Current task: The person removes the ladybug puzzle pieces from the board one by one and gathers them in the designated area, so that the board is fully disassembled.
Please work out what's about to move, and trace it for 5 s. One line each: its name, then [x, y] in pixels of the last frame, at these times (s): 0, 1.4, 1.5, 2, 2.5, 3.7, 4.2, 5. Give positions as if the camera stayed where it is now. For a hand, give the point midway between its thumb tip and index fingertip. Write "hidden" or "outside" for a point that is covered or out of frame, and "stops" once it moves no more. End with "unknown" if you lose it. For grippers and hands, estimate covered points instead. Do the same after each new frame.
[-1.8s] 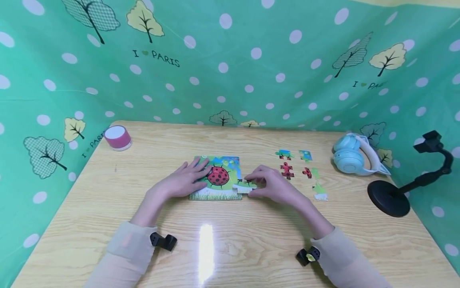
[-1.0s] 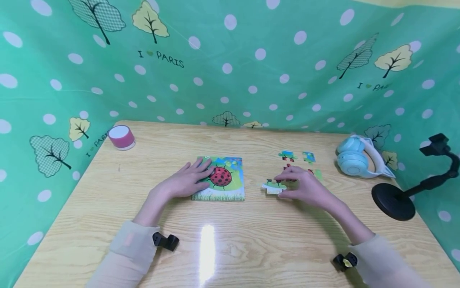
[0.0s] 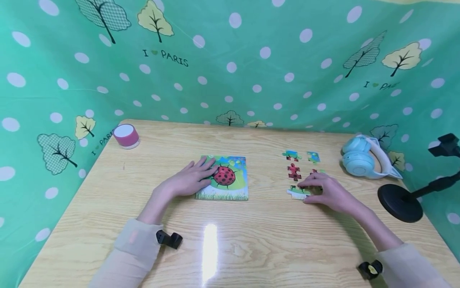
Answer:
right hand: [299, 194] [236, 162] [230, 160] [215, 170] [209, 188] stops

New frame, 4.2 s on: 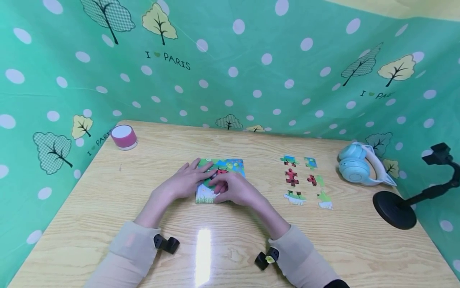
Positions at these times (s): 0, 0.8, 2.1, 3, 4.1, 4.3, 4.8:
pale corner puzzle piece with grass: [205, 194] [206, 193] [236, 185] [270, 190] stops
right hand: [208, 195] [209, 194] [238, 187] [272, 194] [263, 177] [254, 171] [226, 164]

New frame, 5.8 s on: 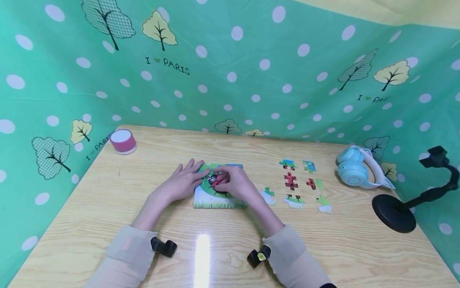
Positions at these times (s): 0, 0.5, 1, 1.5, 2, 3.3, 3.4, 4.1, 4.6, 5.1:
green puzzle piece with ladybug head: [206, 182] [206, 182] [206, 182] [208, 182] [207, 182] [210, 182] [213, 180] [254, 175] [265, 175] [267, 177]
right hand: [210, 181] [211, 182] [212, 182] [211, 182] [210, 183] [212, 184] [215, 183] [259, 176] [271, 175] [272, 178]

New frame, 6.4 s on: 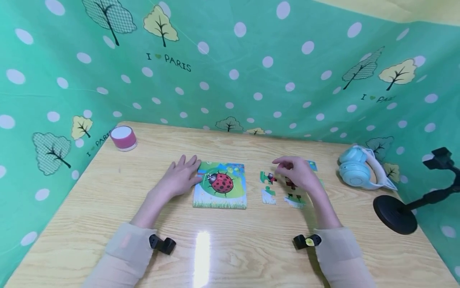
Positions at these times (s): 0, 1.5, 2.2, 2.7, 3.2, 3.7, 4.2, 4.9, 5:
right hand: [273, 167] [206, 170] [207, 173] stops

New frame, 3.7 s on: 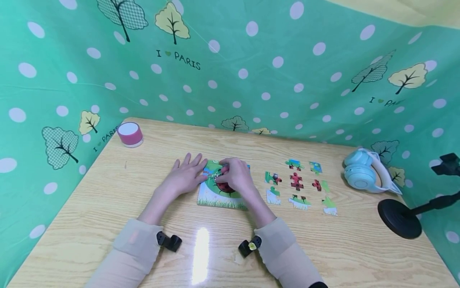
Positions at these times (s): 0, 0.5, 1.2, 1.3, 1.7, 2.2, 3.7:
green and blue corner puzzle piece with antennae: [213, 168] [213, 168] [214, 169] [213, 168] [214, 169] [229, 168] hidden
right hand: [214, 172] [215, 174] [214, 174] [214, 174] [214, 175] [227, 170] unknown

